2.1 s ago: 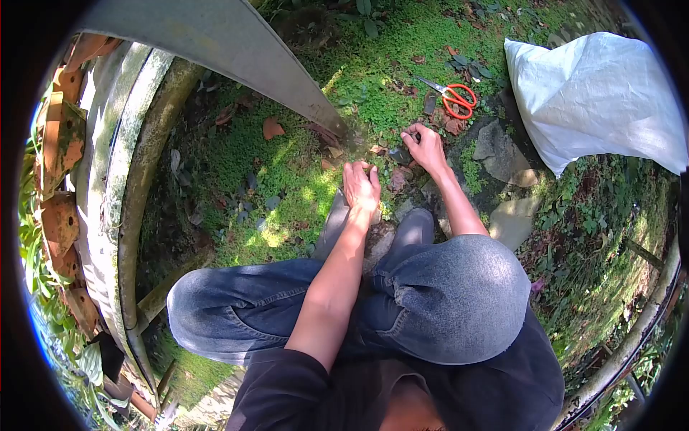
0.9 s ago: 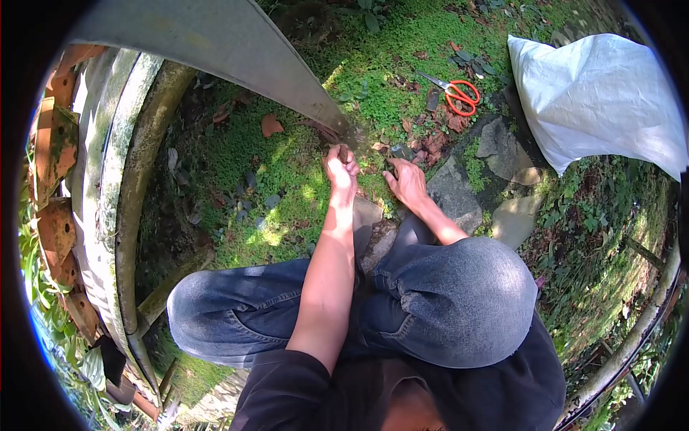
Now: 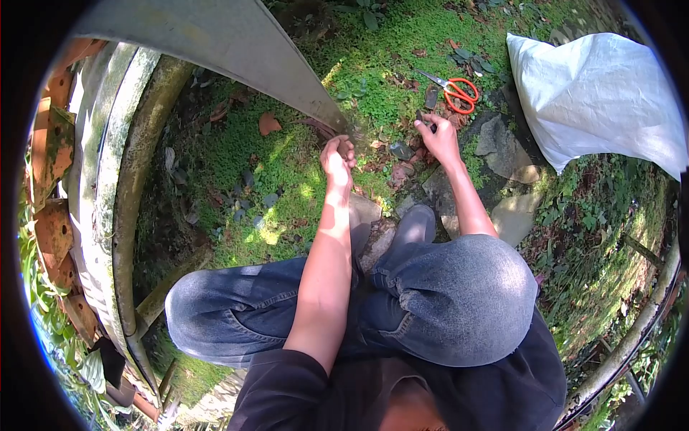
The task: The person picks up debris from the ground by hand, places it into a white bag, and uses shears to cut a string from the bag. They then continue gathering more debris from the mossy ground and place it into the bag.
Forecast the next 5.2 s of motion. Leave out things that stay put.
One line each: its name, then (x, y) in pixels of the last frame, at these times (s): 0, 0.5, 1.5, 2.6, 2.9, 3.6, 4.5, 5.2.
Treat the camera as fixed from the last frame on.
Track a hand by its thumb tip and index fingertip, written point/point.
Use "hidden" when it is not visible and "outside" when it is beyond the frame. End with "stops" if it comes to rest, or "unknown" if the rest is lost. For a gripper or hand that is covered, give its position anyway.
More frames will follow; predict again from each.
handful of dry leaves and debris: (342, 152) (344, 150) (353, 151) (353, 146) (351, 145) (370, 144) (356, 146) (355, 146)
left hand: (335, 139)/(344, 136) (335, 141)/(342, 136) (345, 137)/(353, 137) (346, 134)/(356, 139) (343, 132)/(353, 138) (361, 125)/(376, 131) (348, 132)/(355, 133) (348, 130)/(355, 131)
right hand: (417, 122)/(425, 114) (381, 152)/(388, 145) (384, 151)/(389, 144) (397, 149)/(403, 144) (401, 141)/(406, 135) (396, 141)/(397, 128) (397, 141)/(396, 140) (419, 126)/(428, 116)

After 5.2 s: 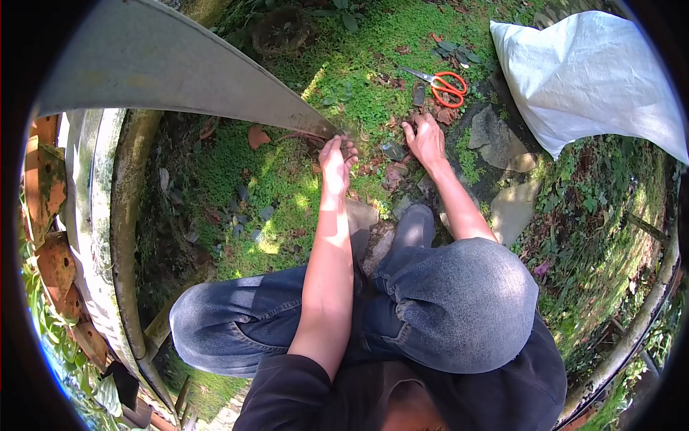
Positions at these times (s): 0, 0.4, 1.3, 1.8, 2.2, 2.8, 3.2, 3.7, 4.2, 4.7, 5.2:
handful of dry leaves and debris: (346, 151) (348, 149) (354, 152) (340, 157) (331, 164) (365, 158) (368, 152) (368, 152) (378, 154) (369, 152) (367, 151)
left hand: (336, 136)/(344, 137) (338, 135)/(348, 135) (343, 132)/(357, 135) (325, 139)/(341, 142) (317, 148)/(331, 149) (359, 138)/(367, 143) (362, 132)/(370, 137) (363, 131)/(370, 137) (369, 132)/(383, 136) (357, 133)/(368, 138) (355, 133)/(367, 138)
right hand: (408, 124)/(416, 114) (407, 126)/(413, 117) (364, 150)/(360, 130) (353, 158)/(356, 145) (360, 175)/(367, 168) (417, 139)/(422, 133) (434, 132)/(437, 132) (435, 135)/(440, 134) (381, 158)/(382, 147) (445, 134)/(444, 127) (421, 148)/(421, 138)

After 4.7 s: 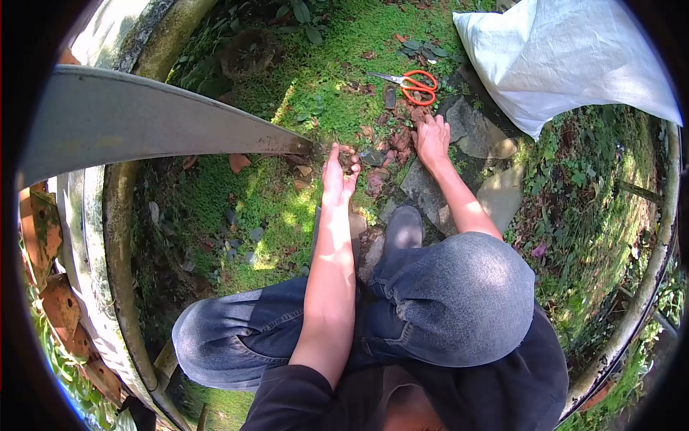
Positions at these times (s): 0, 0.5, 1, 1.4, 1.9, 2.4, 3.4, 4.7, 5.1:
handful of dry leaves and debris: (348, 162) (346, 161) (344, 160) (346, 159) (348, 158) (381, 154) (368, 160) (379, 163) (379, 163)
left hand: (333, 144)/(344, 148) (332, 144)/(343, 148) (332, 143)/(343, 147) (332, 143)/(343, 147) (335, 143)/(347, 146) (375, 132)/(382, 137) (360, 138)/(367, 145) (367, 142)/(380, 151) (373, 143)/(376, 149)
right hand: (421, 133)/(419, 126) (398, 150)/(397, 140) (397, 148)/(398, 143) (397, 148)/(399, 142) (396, 148)/(397, 145) (386, 155)/(390, 148) (428, 113)/(432, 111) (425, 125)/(429, 121) (388, 158)/(391, 154)

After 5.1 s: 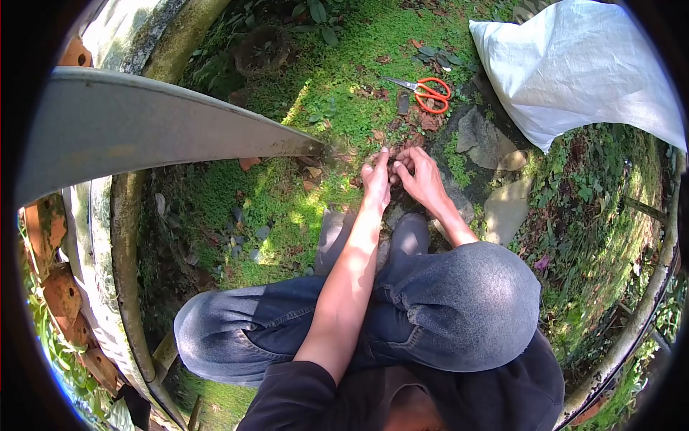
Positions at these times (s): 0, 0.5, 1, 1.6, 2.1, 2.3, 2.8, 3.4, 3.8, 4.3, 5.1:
handful of dry leaves and debris: (390, 169) (356, 161) (351, 162) (365, 165) (350, 168) (351, 167) (347, 166) (347, 160) (338, 158) (343, 159) (346, 161)
left hand: (384, 149)/(387, 155) (349, 143)/(353, 149) (343, 147)/(347, 152) (352, 144)/(361, 150) (338, 147)/(346, 154) (338, 146)/(347, 152) (338, 143)/(347, 150) (337, 139)/(347, 145) (326, 138)/(337, 145) (332, 139)/(343, 146) (338, 141)/(347, 148)
right hand: (399, 165)/(402, 161) (378, 138)/(384, 134) (375, 136)/(379, 132) (389, 137)/(387, 131) (394, 126)/(396, 123) (379, 141)/(378, 134) (374, 146)/(375, 137) (377, 165)/(377, 156) (382, 181)/(386, 174) stops

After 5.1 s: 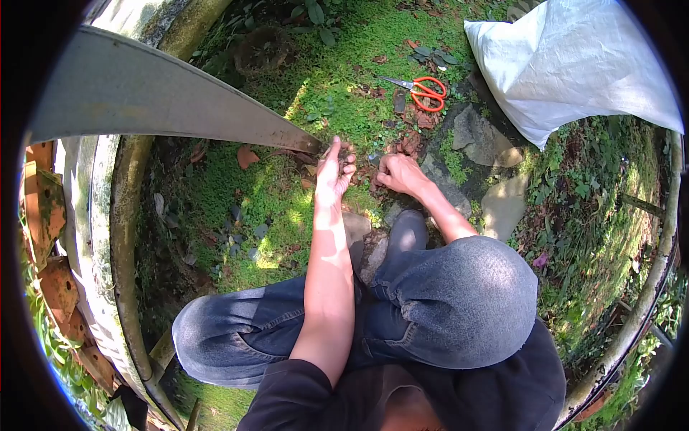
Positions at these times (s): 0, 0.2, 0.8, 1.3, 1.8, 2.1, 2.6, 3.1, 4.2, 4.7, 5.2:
handful of dry leaves and debris: (343, 158) (354, 161) (365, 161) (361, 161) (370, 161) (369, 161) (370, 162) (365, 157) (369, 155) (386, 151) (504, 5)
left hand: (335, 138)/(344, 145) (349, 139)/(359, 147) (364, 144)/(369, 148) (362, 143)/(366, 147) (360, 136)/(375, 142) (357, 139)/(373, 142) (369, 141)/(374, 143) (361, 135)/(366, 133) (372, 138)/(375, 135) (385, 129)/(394, 130) outside
right hand: (381, 175)/(387, 171) (382, 160)/(386, 157) (408, 125)/(413, 122) (406, 118)/(415, 117) (375, 148)/(377, 143) (376, 154)/(375, 147) (377, 152)/(378, 143) (401, 120)/(402, 117) (427, 99)/(434, 100) (397, 138)/(397, 135) (640, 101)/(638, 87)

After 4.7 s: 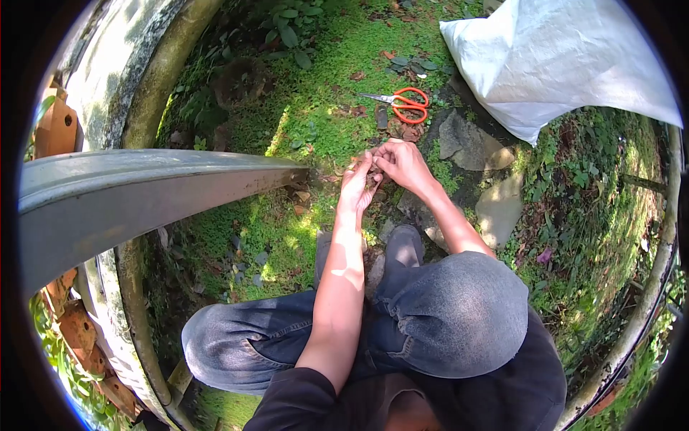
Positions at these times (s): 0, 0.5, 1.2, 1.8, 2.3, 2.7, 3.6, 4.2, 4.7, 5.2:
orange-handled shears: (402, 103) (402, 103) (402, 103) (402, 103) (399, 103) (395, 109) (395, 122) (422, 133) (422, 136) (394, 78)
white woven bag: (556, 61) (556, 61) (590, 78) (588, 65) (591, 70) stops
handful of dry leaves and debris: (370, 172) (458, 10) hidden hidden hidden hidden hidden hidden hidden hidden
left hand: (366, 150)/(376, 150) outside unknown
right hand: (378, 159)/(379, 155) (628, 104)/(625, 85) unknown

